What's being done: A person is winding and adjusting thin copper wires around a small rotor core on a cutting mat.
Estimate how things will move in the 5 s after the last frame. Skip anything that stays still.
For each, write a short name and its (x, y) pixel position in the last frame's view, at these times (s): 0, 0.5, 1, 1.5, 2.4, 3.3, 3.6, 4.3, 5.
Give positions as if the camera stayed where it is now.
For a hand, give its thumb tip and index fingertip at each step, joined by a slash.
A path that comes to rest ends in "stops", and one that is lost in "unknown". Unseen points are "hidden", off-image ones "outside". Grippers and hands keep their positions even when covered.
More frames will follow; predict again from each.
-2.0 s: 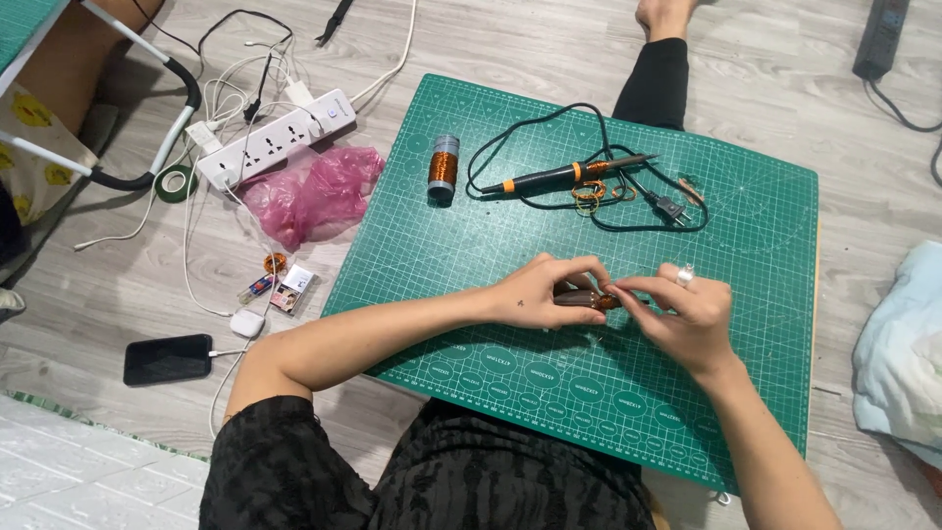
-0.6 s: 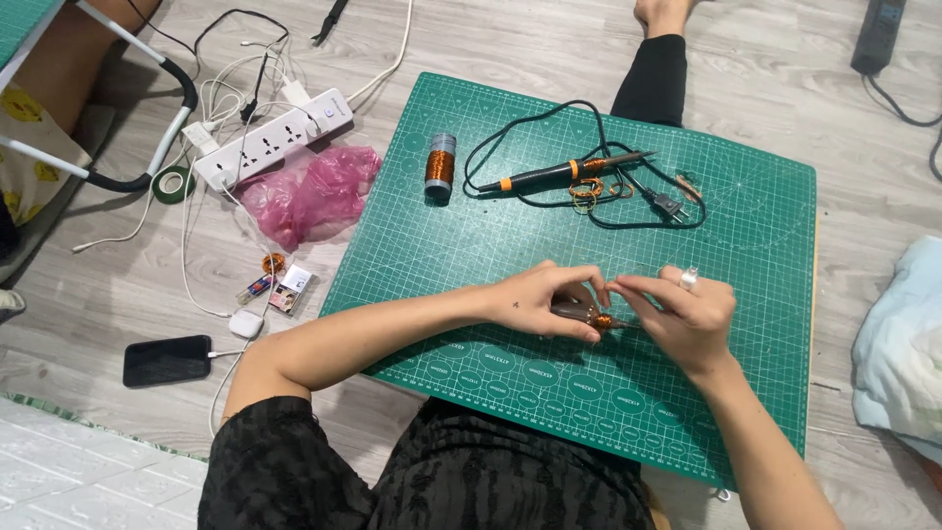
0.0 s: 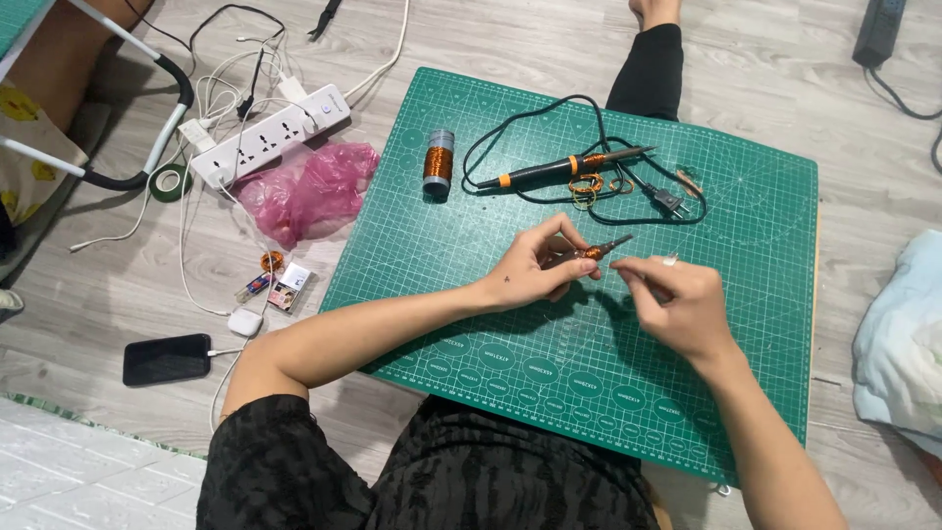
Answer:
small screwdriver wound with copper wire: (584, 255) (590, 276) (597, 311) (587, 258) (598, 314) (591, 281) (591, 316) (594, 308) (582, 255)
left hand: (591, 260)/(587, 245) (594, 292)/(596, 265) (594, 327)/(613, 289) (590, 267)/(592, 250) (595, 325)/(616, 271) (598, 293)/(604, 273) (594, 326)/(603, 310) (598, 322)/(602, 304) (584, 257)/(587, 242)
right hand: (623, 269)/(616, 271) (625, 282)/(617, 273) (626, 274)/(626, 274) (625, 270)/(618, 272) (627, 275)/(627, 276) (625, 284)/(610, 276) (618, 275)/(614, 277) (618, 282)/(645, 294) (632, 275)/(620, 273)

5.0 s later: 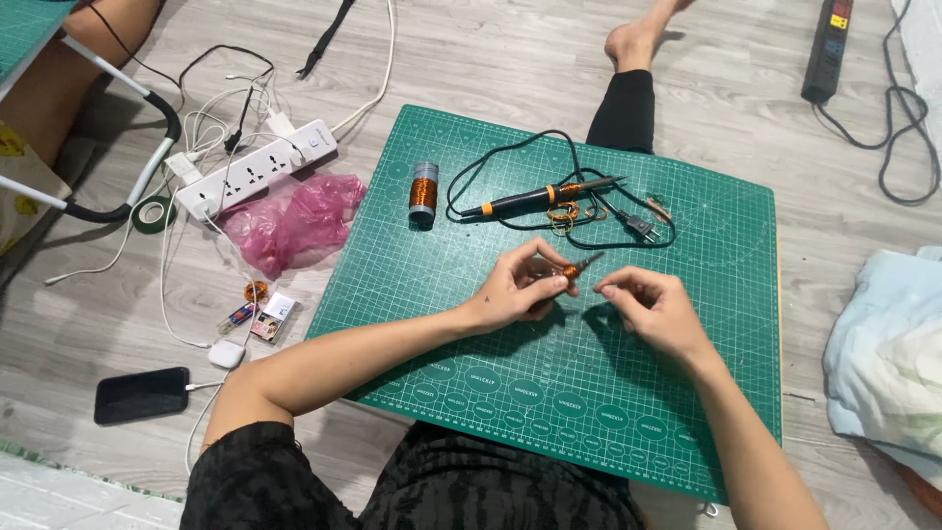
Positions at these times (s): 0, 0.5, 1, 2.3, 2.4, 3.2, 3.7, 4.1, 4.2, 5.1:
small screwdriver wound with copper wire: (562, 275) (578, 336) (577, 327) (565, 283) (571, 295) (575, 336) (577, 336) (569, 295) (565, 276) (566, 306)
left hand: (564, 277)/(566, 263) (575, 342)/(585, 321) (579, 336)/(586, 316) (568, 287)/(574, 269) (572, 304)/(578, 285) (572, 349)/(581, 302) (577, 352)/(586, 325) (576, 306)/(576, 292) (572, 281)/(570, 268) (570, 314)/(576, 295)
right hand: (609, 293)/(598, 291) (593, 296)/(599, 293) (600, 290)/(620, 297) (600, 291)/(600, 282) (590, 305)/(591, 297) (596, 298)/(597, 295) (596, 301)/(613, 304) (596, 301)/(609, 311) (596, 297)/(596, 302) (590, 298)/(590, 293)

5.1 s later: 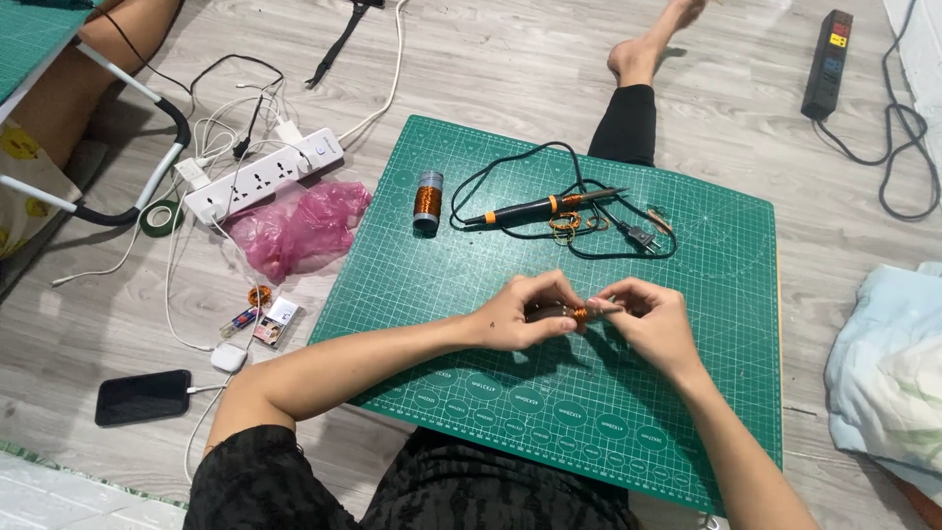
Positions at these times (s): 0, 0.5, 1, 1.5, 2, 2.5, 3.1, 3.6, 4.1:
small screwdriver wound with copper wire: (571, 314) (577, 337) (576, 326) (566, 280) (578, 320) (574, 310) (556, 281) (553, 277) (548, 280)
left hand: (575, 322)/(581, 303) (578, 353)/(589, 311) (582, 341)/(586, 323) (568, 284)/(570, 271) (580, 328)/(588, 314) (574, 304)/(586, 298) (566, 283)/(572, 288) (564, 274)/(564, 294) (563, 278)/(553, 299)
right hand: (595, 307)/(595, 301) (594, 305)/(616, 312) (602, 308)/(631, 322) (597, 309)/(589, 310) (594, 306)/(593, 308) (599, 317)/(600, 312) (587, 311)/(586, 310) (608, 295)/(608, 297) outside

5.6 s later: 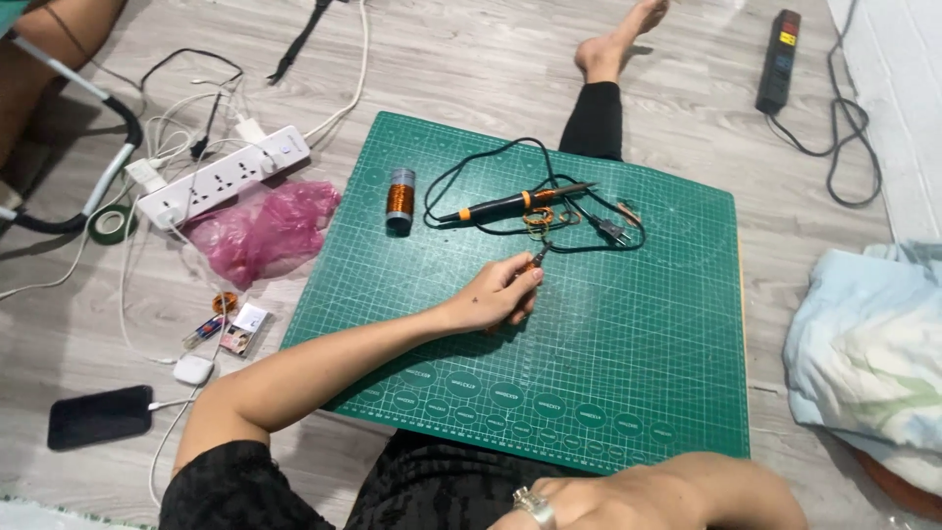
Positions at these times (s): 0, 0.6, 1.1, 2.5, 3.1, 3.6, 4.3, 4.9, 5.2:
small screwdriver wound with copper wire: (528, 271) (533, 276) (530, 276) (537, 279) (537, 280) (553, 297) (544, 288) (586, 279) (582, 274)
bagged clear plastic cup with blue straw: hidden hidden hidden hidden hidden outside outside (928, 501) (887, 482)
left hand: (537, 271)/(538, 288) (547, 278)/(537, 296) (544, 276)/(537, 294) (548, 277)/(547, 296) (546, 278)/(547, 294) (567, 282)/(565, 298) (558, 275)/(557, 289) (599, 276)/(593, 293) (592, 275)/(586, 291)

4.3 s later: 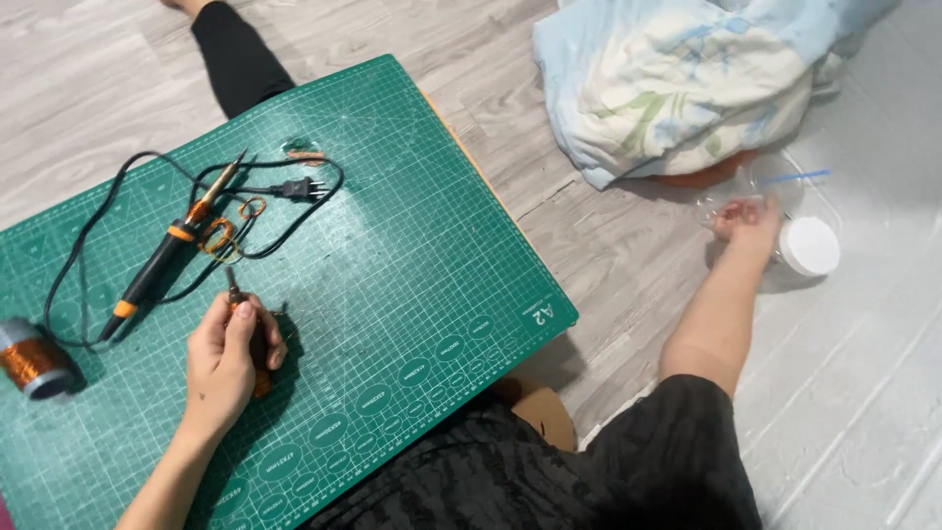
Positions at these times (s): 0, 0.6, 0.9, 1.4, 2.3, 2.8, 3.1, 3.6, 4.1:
small screwdriver wound with copper wire: (247, 327) (279, 286) (273, 284) (241, 292) (222, 302) stops
bagged clear plastic cup with blue straw: (740, 196) (690, 215) (657, 227) (585, 254) (336, 448) (338, 460) (345, 453) (344, 451) (358, 431)
left hand: (252, 302)/(266, 314) (287, 274)/(298, 294) (281, 277)/(292, 296) (252, 286)/(263, 305) (235, 292)/(247, 311) stops

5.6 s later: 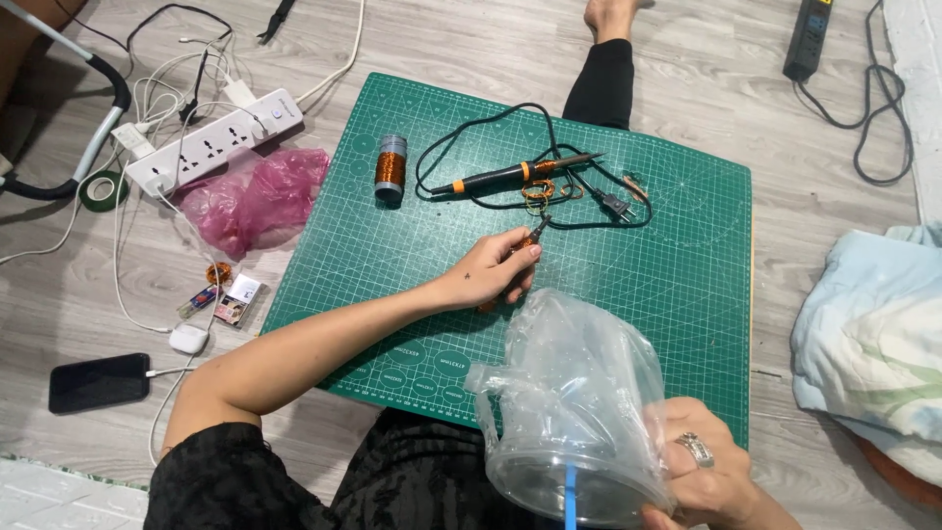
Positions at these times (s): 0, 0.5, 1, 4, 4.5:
small screwdriver wound with copper wire: (523, 249) (523, 248) (524, 248) (527, 246) (363, 265)
bagged clear plastic cup with blue straw: (571, 412) (573, 410) (574, 411) (835, 496) (820, 281)
left hand: (539, 249)/(530, 267) (538, 250)/(531, 269) (538, 251)/(532, 269) (536, 236)/(541, 255) (366, 235)/(376, 246)
right hand: (635, 503)/(649, 498) (637, 501)/(654, 497) (638, 504)/(654, 498) outside (833, 298)/(838, 315)

